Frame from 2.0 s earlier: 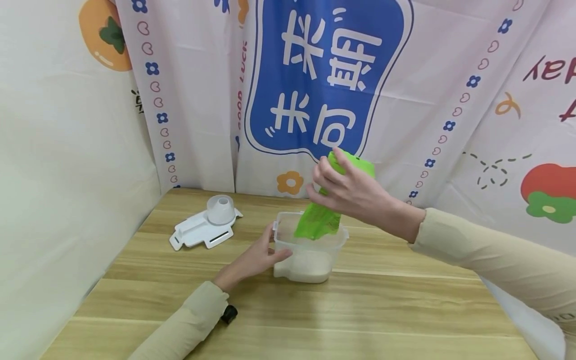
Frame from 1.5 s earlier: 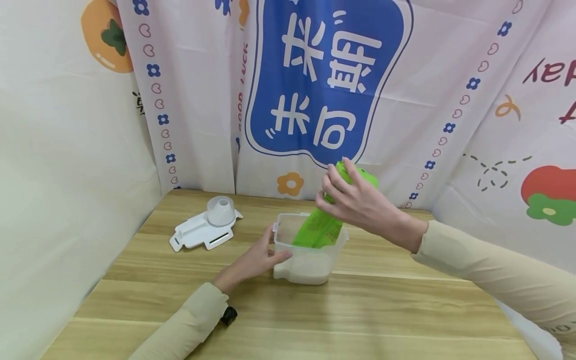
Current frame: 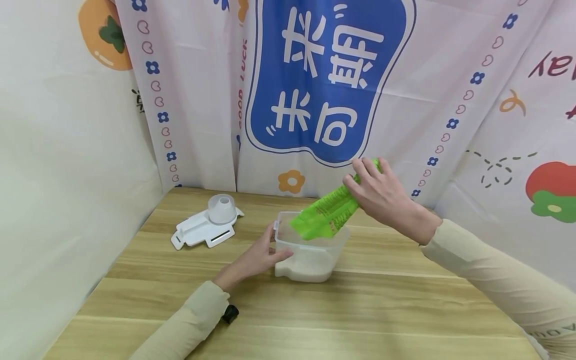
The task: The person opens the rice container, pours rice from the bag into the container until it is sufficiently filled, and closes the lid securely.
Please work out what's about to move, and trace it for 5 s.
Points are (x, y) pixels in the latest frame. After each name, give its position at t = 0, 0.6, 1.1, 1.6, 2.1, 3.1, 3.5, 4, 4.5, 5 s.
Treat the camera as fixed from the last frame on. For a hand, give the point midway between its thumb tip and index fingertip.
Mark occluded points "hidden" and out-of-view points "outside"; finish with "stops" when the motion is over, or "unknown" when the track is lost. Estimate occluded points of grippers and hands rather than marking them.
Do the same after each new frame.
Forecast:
green rice bag: (335, 208) (340, 207) (342, 210) (344, 212) (353, 212) (377, 215) (372, 217) (373, 218) (375, 222) (382, 219)
right hand: (345, 187) (354, 191) (361, 199) (363, 210) (359, 219) (361, 223) (355, 226) (351, 226) (351, 231) (369, 224)

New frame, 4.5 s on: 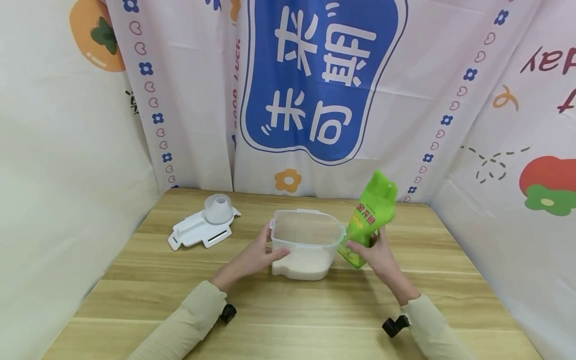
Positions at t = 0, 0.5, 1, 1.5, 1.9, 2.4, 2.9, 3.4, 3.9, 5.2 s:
green rice bag: (370, 219) (377, 216) (381, 222) (379, 232) (382, 236) stops
left hand: (275, 232) (275, 233) (275, 233) (275, 233) (275, 233) (276, 234) (271, 233) (252, 217) (246, 206) (216, 204)
right hand: (347, 229) (365, 222) (372, 228) (377, 234) (386, 235) (386, 227) (387, 226) (370, 223) (340, 231) (320, 241)

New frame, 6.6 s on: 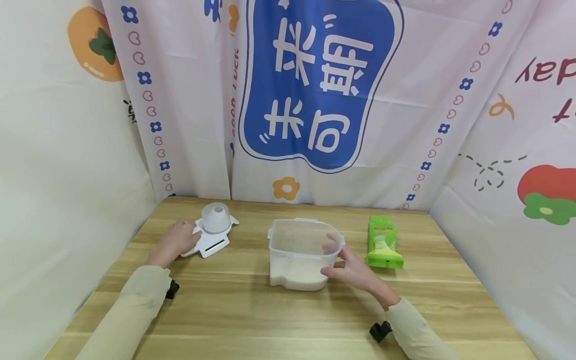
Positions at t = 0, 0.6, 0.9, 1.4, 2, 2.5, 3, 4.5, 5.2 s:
white lid with clear measuring cup: (208, 234) (207, 234) (208, 226) (216, 218) (244, 210) (260, 208) (287, 218) (312, 234) (312, 234)
left hand: (190, 229) (189, 230) (190, 225) (201, 215) (227, 208) (240, 206) (267, 211) (294, 222) (296, 225)

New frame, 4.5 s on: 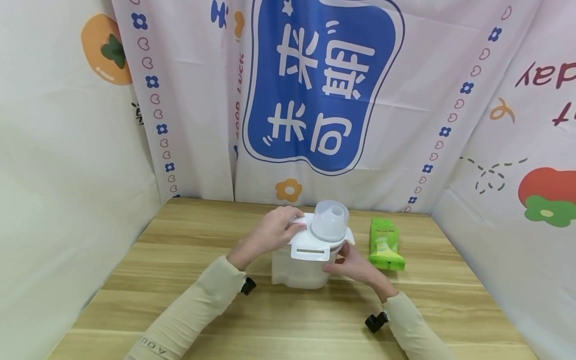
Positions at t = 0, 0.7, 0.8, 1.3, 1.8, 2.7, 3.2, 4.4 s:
left hand: (297, 222) (299, 225) (299, 225) (298, 225) (293, 229) (291, 239) stops
right hand: (316, 253) (316, 252) (317, 252) (319, 253) (335, 239) (327, 233) (325, 232) (321, 236)

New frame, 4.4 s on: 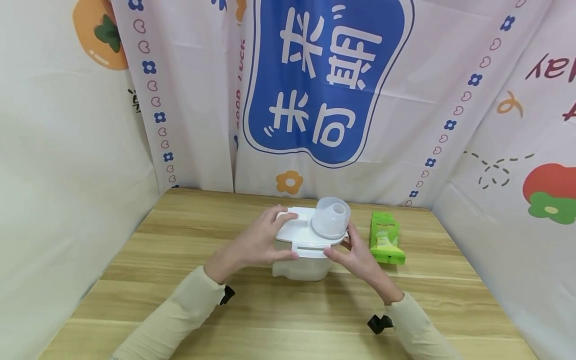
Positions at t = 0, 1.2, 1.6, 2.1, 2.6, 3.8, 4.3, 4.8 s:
white lid with clear measuring cup: (312, 227) (312, 227) (313, 226) (312, 227) (313, 226) (311, 223) (308, 221) (301, 219)
left hand: (291, 236) (292, 235) (292, 235) (292, 235) (293, 235) (290, 232) (284, 225) (274, 218)
right hand: (322, 230) (322, 233) (322, 233) (322, 234) (322, 234) (322, 233) (321, 235) (315, 241)

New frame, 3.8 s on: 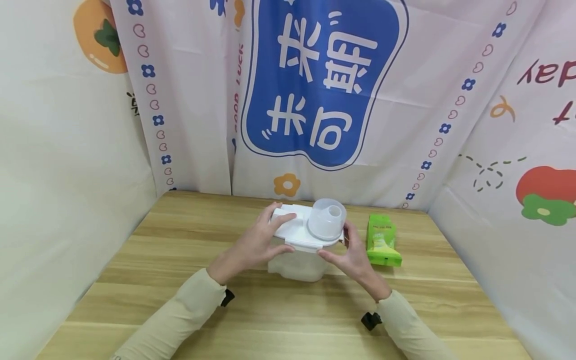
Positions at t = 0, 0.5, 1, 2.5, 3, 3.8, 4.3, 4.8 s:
white lid with clear measuring cup: (308, 225) (305, 222) (299, 221) (297, 218) (300, 218) stops
left hand: (287, 233) (281, 227) (272, 220) (289, 236) stops
right hand: (319, 235) (318, 236) (312, 243) (308, 230) (309, 236) stops

